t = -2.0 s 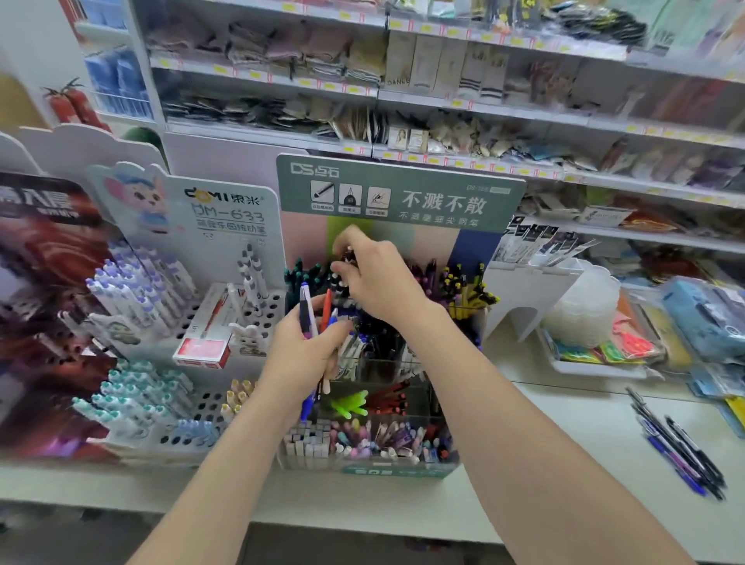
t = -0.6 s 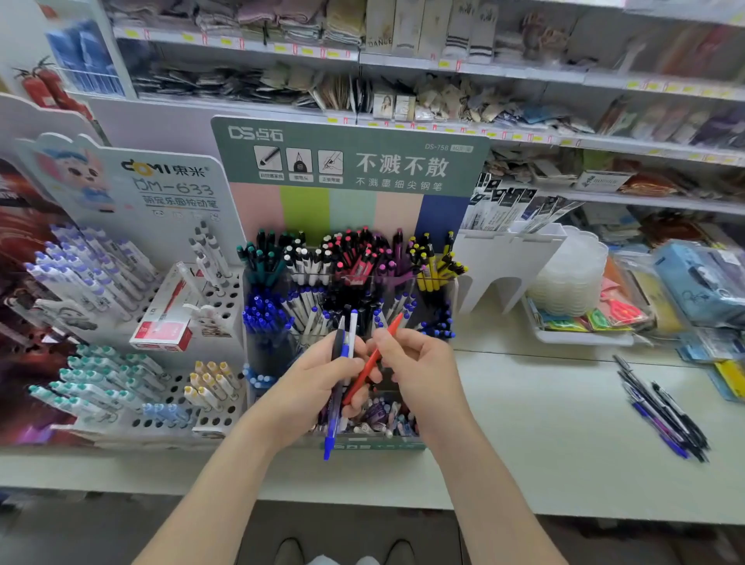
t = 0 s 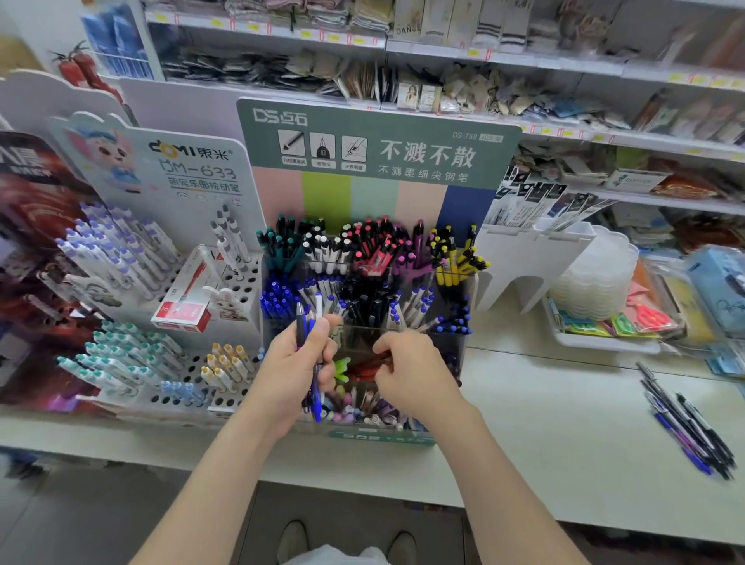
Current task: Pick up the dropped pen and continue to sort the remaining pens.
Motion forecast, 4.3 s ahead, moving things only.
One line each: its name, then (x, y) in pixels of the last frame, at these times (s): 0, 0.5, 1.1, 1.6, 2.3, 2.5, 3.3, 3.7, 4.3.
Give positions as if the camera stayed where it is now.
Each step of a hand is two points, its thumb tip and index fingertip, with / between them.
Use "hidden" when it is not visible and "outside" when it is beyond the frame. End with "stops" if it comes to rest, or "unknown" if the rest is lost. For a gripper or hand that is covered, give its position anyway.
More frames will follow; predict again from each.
small bunch of assorted pens: (312, 355) (332, 356) (343, 335) (283, 326) (271, 293) (256, 305) (237, 305) (247, 306) (239, 300)
pair of clear blue-capped pens: hidden (343, 370) (358, 342) (337, 330) (296, 275) (297, 266) hidden hidden hidden
white pen with blue trim: hidden hidden hidden (273, 308) (273, 287) (260, 297) (238, 302) (248, 302) (243, 297)
left hand: (326, 321)/(341, 322) (343, 338)/(351, 320) (340, 315)/(345, 316) (288, 298)/(300, 313) (282, 302)/(274, 272) (287, 323)/(256, 300) (258, 315)/(249, 308) (266, 307)/(265, 296) (250, 299)/(252, 300)
right hand: (385, 365)/(372, 348) (394, 369)/(376, 353) (371, 355)/(372, 339) (351, 334)/(346, 321) (294, 274)/(294, 263) (295, 266)/(299, 261) (290, 254)/(301, 268) (290, 259)/(296, 268) (286, 280)/(285, 269)

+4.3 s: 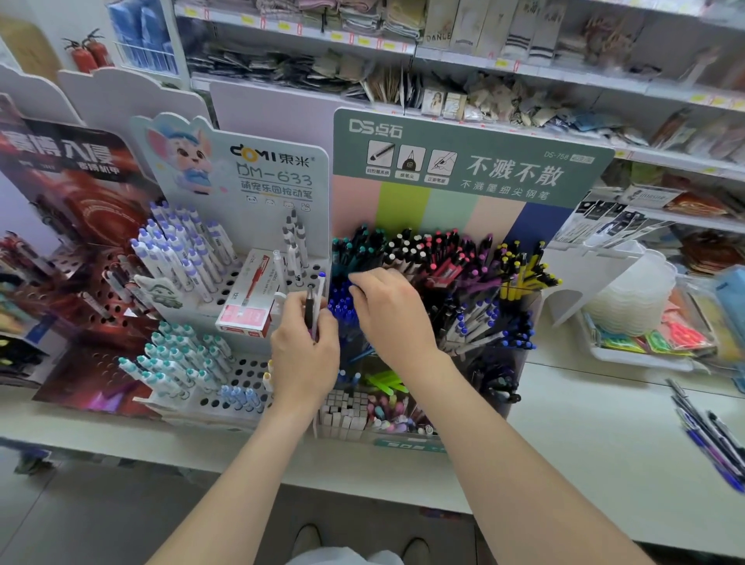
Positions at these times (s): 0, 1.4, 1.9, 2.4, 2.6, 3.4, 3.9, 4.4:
small bunch of assorted pens: (314, 309) (353, 319) (412, 320) (435, 362) (442, 355) (569, 264) hidden hidden
white pen with blue trim: (318, 305) (355, 311) (533, 329) (495, 321) hidden hidden hidden hidden
left hand: (325, 308)/(327, 309) (351, 306)/(359, 292) (419, 323)/(435, 310) (427, 343)/(443, 330) (428, 335)/(439, 324) (470, 318)/(461, 297) (459, 331)/(467, 308) (535, 382)/(543, 374)
right hand: (358, 290)/(355, 278) (390, 338)/(391, 328) (500, 339)/(540, 317) (499, 312)/(503, 309) (482, 322)/(478, 302) (587, 264)/(570, 262) (503, 277)/(504, 264) (565, 395)/(547, 377)

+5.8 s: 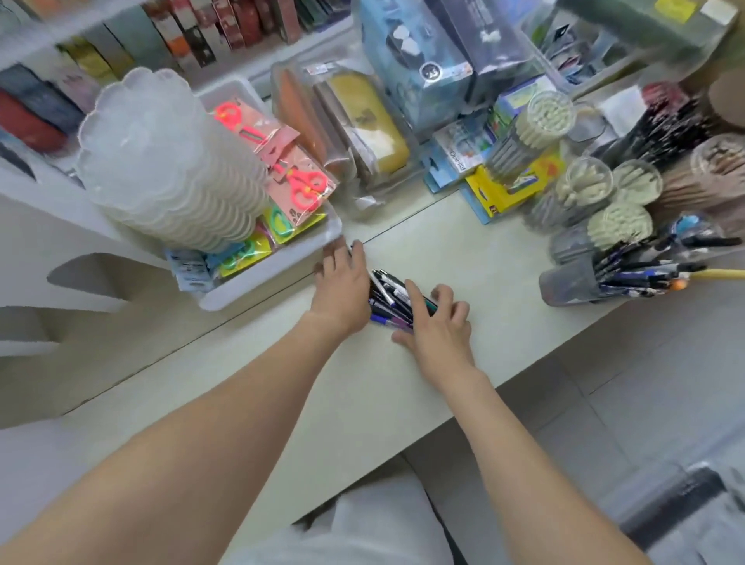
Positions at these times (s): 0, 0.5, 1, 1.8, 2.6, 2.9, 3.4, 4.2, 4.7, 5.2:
bundle of black, blue and purple pens: (393, 299) (372, 322) (353, 319) (291, 407) outside hidden hidden hidden outside outside
left hand: (355, 305)/(353, 251) (352, 324)/(345, 279) (313, 341)/(334, 294) (299, 358)/(313, 366) outside outside outside outside outside outside
right hand: (395, 331)/(414, 284) (388, 353)/(380, 298) (367, 340)/(386, 316) (309, 388)/(302, 397) outside outside unknown

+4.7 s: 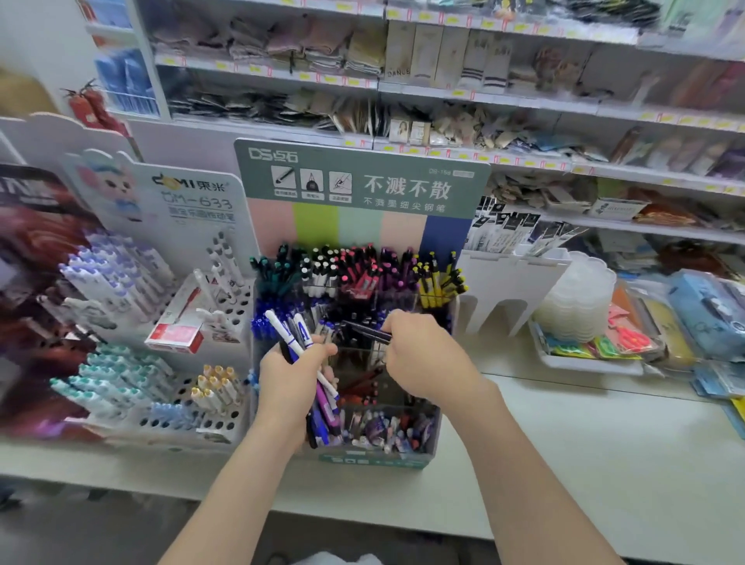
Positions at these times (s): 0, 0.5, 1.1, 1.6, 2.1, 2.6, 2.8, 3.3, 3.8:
bundle of black, blue and purple pens: (310, 375) (303, 376) (319, 391) (338, 394) (339, 391) (337, 386) (334, 386) (318, 357) (313, 364)
pair of white pens with blue trim: (298, 350) (299, 347) (348, 347) (419, 343) (407, 327) hidden hidden hidden hidden
left hand: (330, 348)/(323, 343) (332, 353)/(331, 343) (358, 384)/(355, 351) (370, 352)/(375, 368) (367, 348)/(356, 351) (369, 344)/(352, 307) (371, 347)/(349, 301) (339, 320)/(325, 293) (318, 318)/(312, 307)
right hand: (395, 341)/(391, 332) (358, 326)/(349, 317) (342, 343)/(339, 368) (439, 317)/(416, 329) (434, 338)/(422, 334) (402, 316)/(407, 302) (407, 331)/(405, 326) (332, 386)/(351, 374) (348, 359)/(335, 364)

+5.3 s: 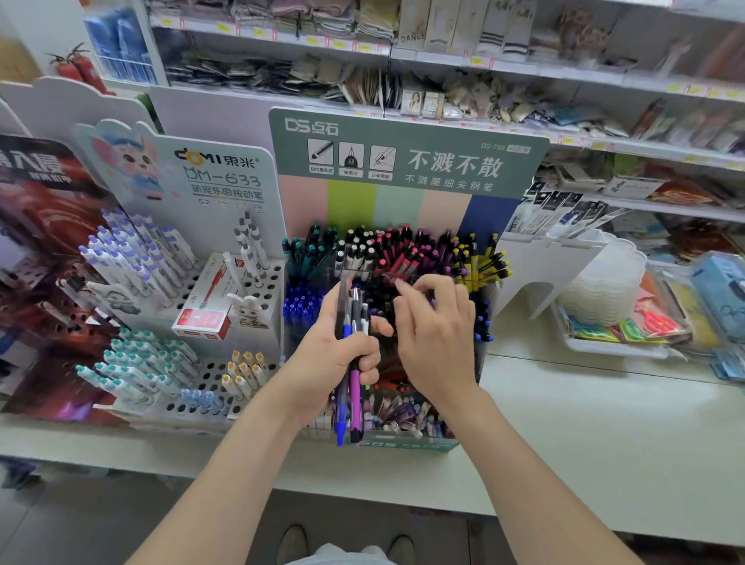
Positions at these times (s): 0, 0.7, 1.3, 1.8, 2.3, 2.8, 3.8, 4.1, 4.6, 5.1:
bundle of black, blue and purple pens: (349, 367) (346, 390) (354, 389) (341, 391) (332, 384) (329, 377) (338, 374) (342, 391) (357, 378) (329, 328)
pair of black pens: hidden (368, 336) (385, 334) (414, 338) (433, 303) hidden hidden hidden hidden hidden
teal and black pen: hidden hidden hidden hidden hidden hidden (344, 362) (354, 373) (364, 351) (343, 331)
left hand: (377, 349)/(361, 273) (395, 380)/(390, 292) (399, 389)/(411, 320) (396, 358)/(392, 355) (370, 345)/(371, 327) (357, 331)/(350, 325) (366, 331)/(370, 304) (383, 353)/(391, 311) (388, 335)/(389, 292) (337, 277)/(344, 251)
right hand: (404, 296)/(400, 286) (377, 315)/(377, 331) (415, 282)/(391, 305) (456, 276)/(427, 293) (430, 314)/(424, 333) (419, 300)/(425, 299) (401, 312)/(381, 305) (370, 321)/(359, 332) (406, 296)/(391, 304) (361, 218)/(365, 210)

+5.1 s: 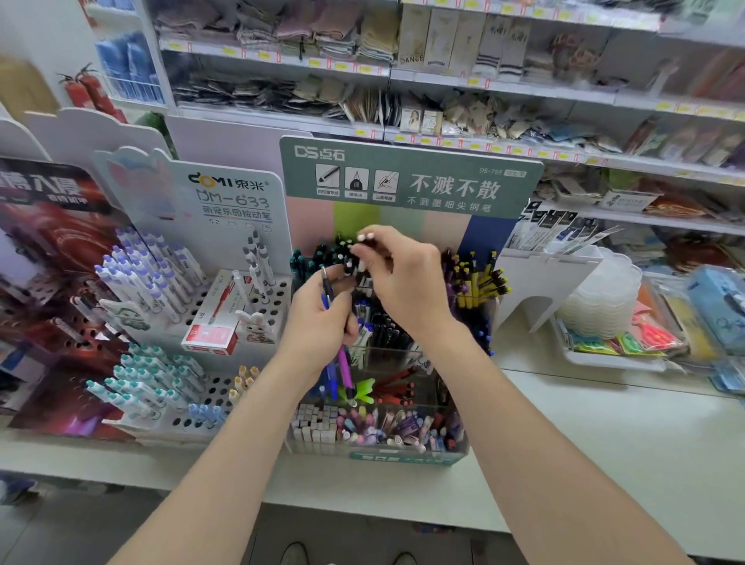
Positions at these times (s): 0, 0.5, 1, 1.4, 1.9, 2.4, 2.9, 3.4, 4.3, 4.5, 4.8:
bundle of black, blue and purple pens: (335, 344) (322, 351) (328, 338) (352, 339) (329, 342) (316, 340) (375, 348) (382, 347) (369, 330) (332, 322) (326, 312)
teal and black pen: (349, 347) (331, 330) (314, 313) (339, 317) (337, 254) hidden hidden hidden hidden hidden hidden
left hand: (343, 294)/(349, 269) (325, 299)/(332, 285) (308, 308)/(313, 280) (332, 307)/(336, 285) (290, 303)/(289, 282) (281, 304)/(286, 283) (346, 298)/(364, 288) (369, 322)/(367, 292) (295, 345)/(293, 325) (306, 347)/(298, 314) (315, 342)/(303, 317)
right hand: (366, 239)/(371, 231) (361, 244)/(359, 227) (353, 312)/(357, 321) (377, 336)/(364, 333) (366, 235)/(366, 245) (321, 259)/(331, 262) (434, 285)/(419, 285) (468, 266)/(464, 258) (389, 326)/(380, 322) (333, 319)/(329, 319) (328, 304)/(329, 297)

